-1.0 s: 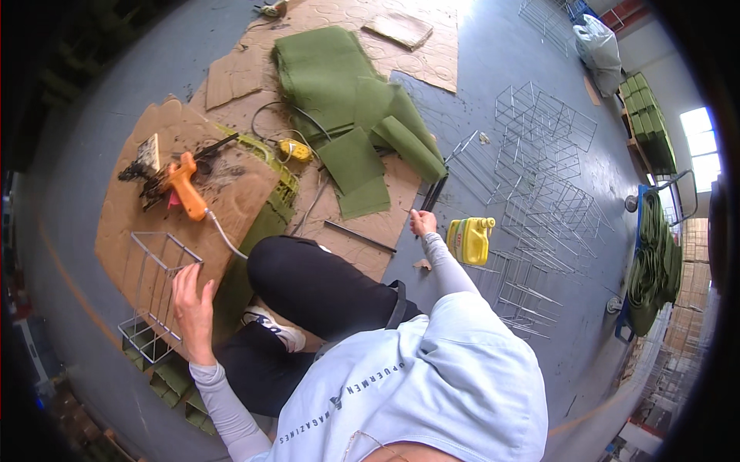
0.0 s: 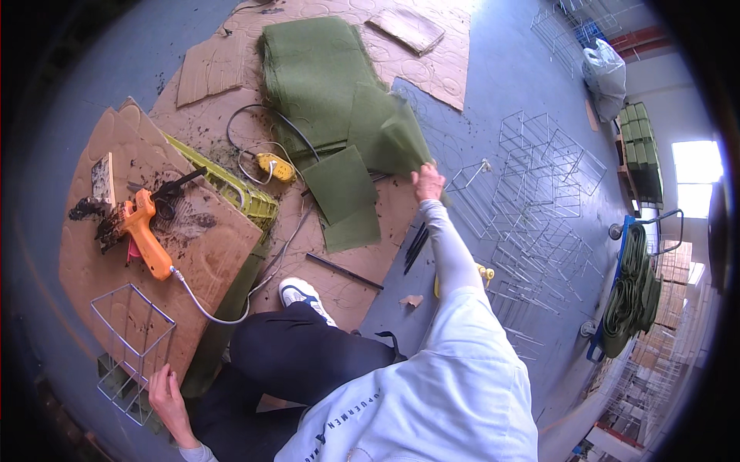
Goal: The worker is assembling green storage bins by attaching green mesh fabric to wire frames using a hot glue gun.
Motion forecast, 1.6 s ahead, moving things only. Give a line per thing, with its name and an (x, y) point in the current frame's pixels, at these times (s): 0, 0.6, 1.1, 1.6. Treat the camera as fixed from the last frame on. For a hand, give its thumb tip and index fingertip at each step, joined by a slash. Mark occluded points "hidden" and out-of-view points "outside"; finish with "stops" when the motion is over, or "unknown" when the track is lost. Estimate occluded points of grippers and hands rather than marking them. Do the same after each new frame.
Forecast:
green mesh fabric sheet: (391, 131) (534, 100) hidden outside
left hand: (169, 376)/(166, 368) (205, 309)/(200, 293) (183, 270)/(71, 165) unknown
right hand: (411, 175)/(421, 168) (551, 38)/(528, 31) unknown

